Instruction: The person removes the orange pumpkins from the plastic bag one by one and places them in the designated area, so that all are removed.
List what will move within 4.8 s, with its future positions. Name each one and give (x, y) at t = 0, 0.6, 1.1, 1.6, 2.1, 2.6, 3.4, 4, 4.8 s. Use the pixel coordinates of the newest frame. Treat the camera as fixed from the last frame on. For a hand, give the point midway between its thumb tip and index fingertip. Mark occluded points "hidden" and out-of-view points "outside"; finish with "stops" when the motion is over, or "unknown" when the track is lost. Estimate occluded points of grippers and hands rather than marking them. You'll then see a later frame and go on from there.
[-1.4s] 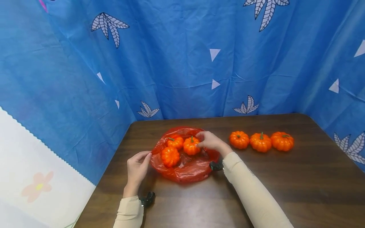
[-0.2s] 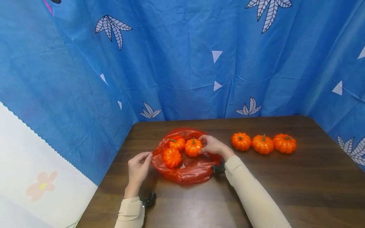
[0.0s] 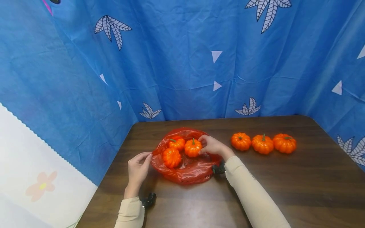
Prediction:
small orange pumpkin: (193, 148) (193, 149) (193, 150) (191, 148) (190, 148) (192, 150) (207, 151) (215, 151) (225, 153)
right hand: (198, 148) (198, 149) (198, 150) (197, 148) (195, 147) (199, 149) (213, 150) (222, 150) (234, 152)

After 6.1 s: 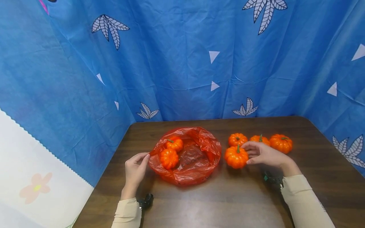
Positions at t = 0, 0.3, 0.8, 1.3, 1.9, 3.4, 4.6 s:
right hand: (245, 156) (247, 157) (250, 158) (249, 159) (249, 159) (251, 155) (233, 150)

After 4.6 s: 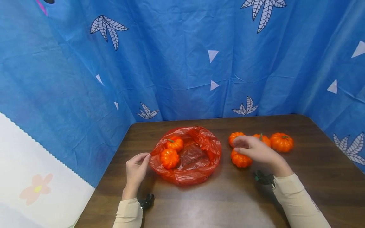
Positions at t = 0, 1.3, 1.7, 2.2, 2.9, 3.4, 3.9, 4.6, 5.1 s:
right hand: (233, 149) (200, 146) (193, 146) (187, 147) (176, 149) (174, 152) (174, 156) (173, 158) (172, 159)

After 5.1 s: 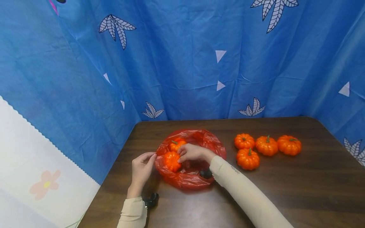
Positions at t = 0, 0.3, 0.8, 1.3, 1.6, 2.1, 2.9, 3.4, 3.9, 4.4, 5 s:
small orange pumpkin: (172, 161) (172, 162) (171, 163) (170, 164) (170, 164) (169, 166) (172, 162) (176, 160) (178, 160) (183, 159) (186, 158)
right hand: (177, 159) (176, 159) (175, 161) (172, 160) (171, 161) (170, 162) (174, 158) (179, 156) (181, 157) (187, 157) (191, 158)

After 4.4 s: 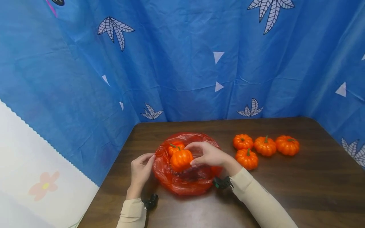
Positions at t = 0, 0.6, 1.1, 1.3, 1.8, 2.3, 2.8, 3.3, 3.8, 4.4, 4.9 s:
small orange pumpkin: (181, 160) (185, 159) (188, 160) (192, 158) (189, 182) (189, 182) (189, 182) (189, 182) (188, 183) (187, 183) (187, 176)
right hand: (186, 158) (190, 158) (194, 159) (197, 158) (199, 163) (197, 166) (188, 168) (183, 171) (184, 176) (185, 178) (186, 171)

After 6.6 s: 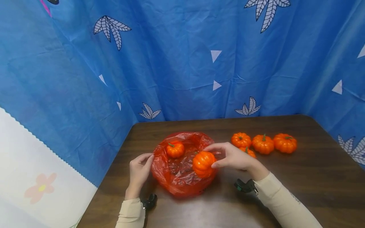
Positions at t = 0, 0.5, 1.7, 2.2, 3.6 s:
small orange pumpkin: (204, 164) (212, 162) (244, 163) (259, 161) (271, 159)
right hand: (207, 160) (215, 159) (249, 163) (264, 160) (277, 162)

